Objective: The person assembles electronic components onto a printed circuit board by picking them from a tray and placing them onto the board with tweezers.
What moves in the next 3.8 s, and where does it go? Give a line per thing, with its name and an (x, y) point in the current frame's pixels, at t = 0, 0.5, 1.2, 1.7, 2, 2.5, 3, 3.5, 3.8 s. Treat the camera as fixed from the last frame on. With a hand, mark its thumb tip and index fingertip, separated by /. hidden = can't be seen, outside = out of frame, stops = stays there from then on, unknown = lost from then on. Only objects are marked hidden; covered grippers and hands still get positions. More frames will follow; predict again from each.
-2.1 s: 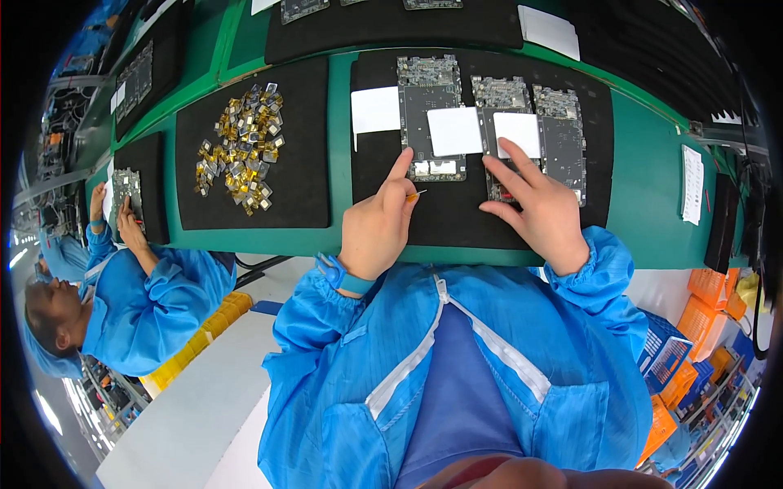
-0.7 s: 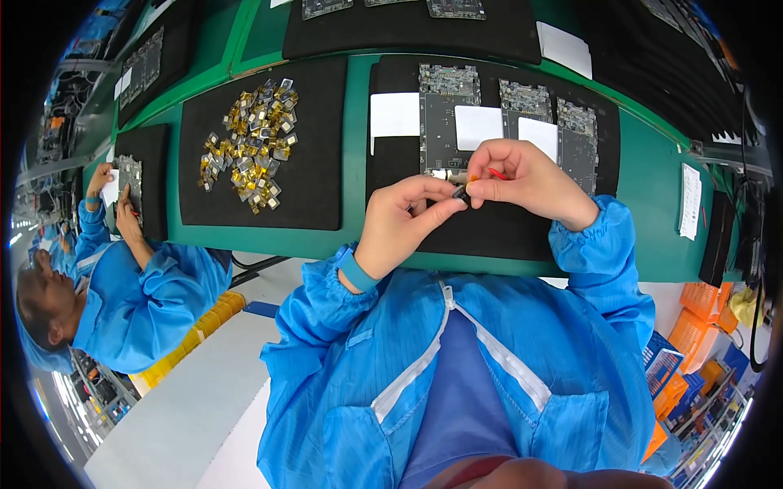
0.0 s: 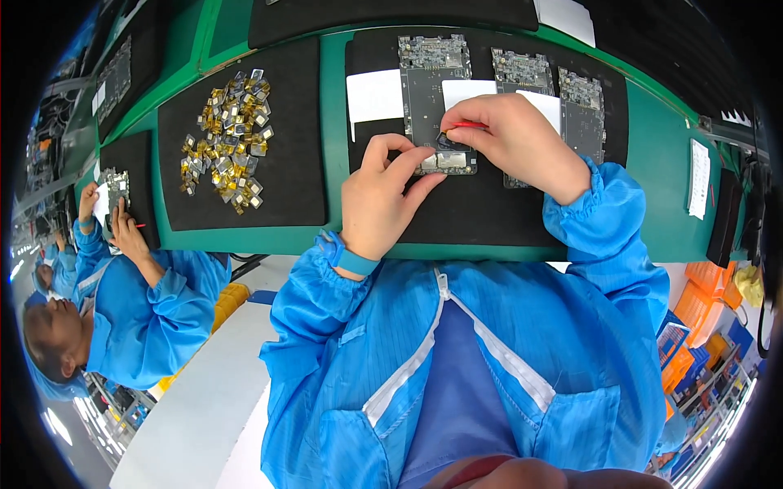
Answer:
red stick tool: (469, 125) (456, 130) (434, 148) (443, 142) (467, 144) (462, 146) (481, 140) (464, 178) (465, 144)
left hand: (433, 178)/(429, 151) (433, 179)/(427, 152) (438, 176)/(429, 149) (440, 176)/(430, 147) (441, 175)/(431, 146) (448, 178)/(438, 136) (423, 152)/(408, 109) (349, 132)/(419, 103) (395, 134)/(405, 93)
right hand: (454, 134)/(449, 125) (455, 137)/(452, 129) (452, 145)/(444, 132) (459, 146)/(452, 135) (467, 150)/(463, 129) (480, 151)/(472, 138) (473, 154)/(470, 135) (438, 191)/(440, 154) (445, 168)/(441, 135)

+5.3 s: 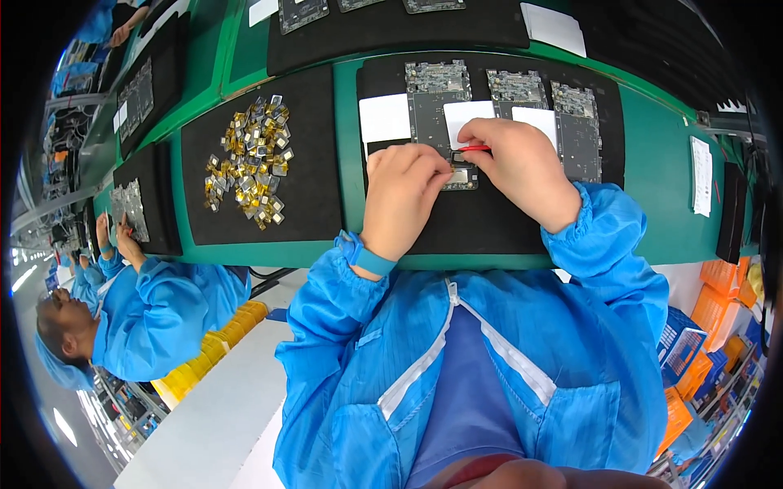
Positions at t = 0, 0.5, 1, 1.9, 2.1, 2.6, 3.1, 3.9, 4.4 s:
red stick tool: (473, 148) (468, 150) (460, 151) (458, 154) (461, 150) (463, 157) (466, 160) (511, 160) (542, 161)
left hand: (445, 178)/(444, 171) (444, 177)/(446, 164) (448, 187)/(447, 163) (449, 194)/(449, 175) (450, 195)/(449, 174) (450, 192)/(449, 175) (450, 195)/(453, 172) (448, 195)/(427, 142) (294, 155)/(267, 143)
right hand: (468, 151)/(469, 141) (465, 154)/(461, 139) (459, 156)/(450, 135) (464, 153)/(451, 129) (466, 154)/(456, 127) (465, 158)/(459, 140) (469, 167)/(464, 149) (472, 166)/(468, 158) (529, 170)/(530, 159)

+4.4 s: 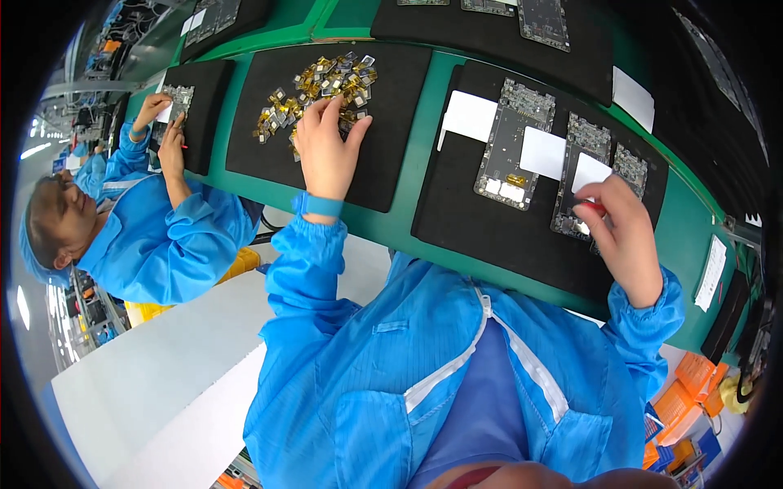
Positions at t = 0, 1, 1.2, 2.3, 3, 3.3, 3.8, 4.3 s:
red stick tool: (593, 207) (588, 223) (607, 227) (588, 221) (587, 229) (594, 238) (616, 242) hidden
small black camera module: hidden (565, 228) (579, 234) (576, 216) hidden hidden hidden (587, 218)
left hand: (364, 119)/(341, 98) (553, 245)/(583, 171) (566, 233)/(598, 170) (556, 236)/(567, 215) (556, 241)/(573, 211) (401, 141)/(387, 117) (357, 110)/(350, 111) (566, 290)/(575, 285)
right hand: (580, 211)/(584, 201) (562, 233)/(562, 230) (578, 235)/(578, 229) (586, 226)/(590, 216) (578, 237)/(580, 195) (583, 245)/(584, 204) (600, 241)/(611, 202) (574, 252)/(559, 252)

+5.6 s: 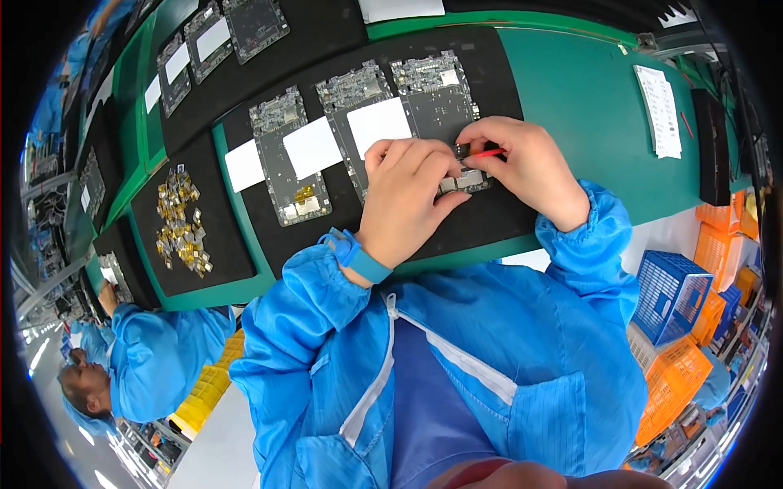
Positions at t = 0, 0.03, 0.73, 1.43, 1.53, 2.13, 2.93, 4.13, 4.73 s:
red stick tool: (487, 153) (487, 150) (490, 168) (480, 176) (486, 177) (502, 169) (373, 203) (416, 148) (409, 146)
small black camera module: (462, 153) (463, 152) hidden hidden hidden hidden (453, 174) stops
camera module with gold flex cable: hidden hidden hidden hidden hidden hidden (336, 232) (392, 167) (394, 168)
left hand: (455, 197)/(452, 173) (455, 197)/(452, 173) (460, 200)/(449, 187) (463, 208)/(462, 181) (430, 217)/(419, 175) (203, 215)/(193, 211) (343, 257)/(334, 254) (377, 207)/(369, 183) (378, 207)/(370, 184)
right hand: (474, 158)/(466, 141) (474, 158)/(466, 140) (481, 179)/(464, 147) (483, 189)/(452, 141) (483, 195)/(453, 145) (485, 180)/(461, 137) (343, 230)/(338, 226) (396, 162)/(394, 151) (396, 158)/(393, 148)

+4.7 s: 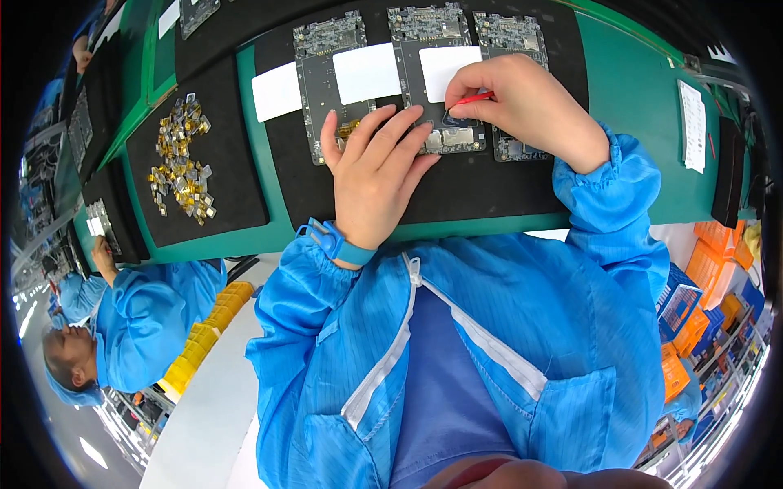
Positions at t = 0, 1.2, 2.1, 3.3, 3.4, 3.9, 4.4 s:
red stick tool: (473, 99) (449, 120) (463, 123) (483, 130) (484, 137) (452, 162) (582, 141)
camera module with gold flex cable: hidden hidden hidden hidden hidden (387, 176) (539, 158)
left hand: (426, 158)/(424, 132) (428, 154)/(427, 132) (453, 159)/(440, 119) (221, 163)/(208, 157) (215, 170)/(207, 167) (380, 228)/(392, 206) (510, 172)/(501, 143)
right hand: (458, 108)/(456, 98) (457, 113)/(455, 107) (487, 129)/(486, 123) (508, 132)/(502, 124) (505, 140)/(498, 132) (447, 183)/(434, 168) (542, 154)/(535, 140)

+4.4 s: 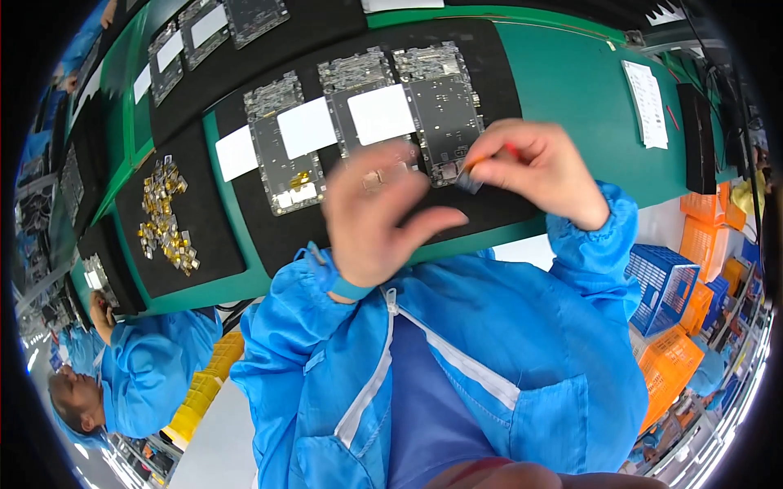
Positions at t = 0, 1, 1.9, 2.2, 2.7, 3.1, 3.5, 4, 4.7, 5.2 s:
red stick tool: (511, 150) (478, 131) (478, 164) (512, 134) (490, 149) (477, 157) (477, 155) (550, 140) (473, 51) outside
camera module with gold flex cable: (471, 177) (465, 149) stops
black foam tray with three circuit boards: (245, 49) (245, 49) (245, 49) (245, 49) (245, 49) (245, 49) (245, 49) (245, 49) (233, 34) (229, 25)
left hand: (442, 196)/(422, 173) (442, 193)/(442, 164) (443, 190)/(447, 162) (457, 193)/(459, 161) (462, 190)/(458, 164) (466, 188)/(455, 161) (465, 189)/(453, 152) (296, 238)/(258, 222) (156, 107)/(144, 110) (148, 121)/(133, 111)
right hand: (472, 173)/(466, 161) (466, 146)/(467, 137) (479, 163)/(477, 157) (494, 151)/(502, 120) (508, 158)/(494, 140) (512, 163)/(493, 151) (506, 156)/(488, 148) (527, 139)/(534, 122) (389, 10)/(414, 2) (353, 2)/(367, 5)

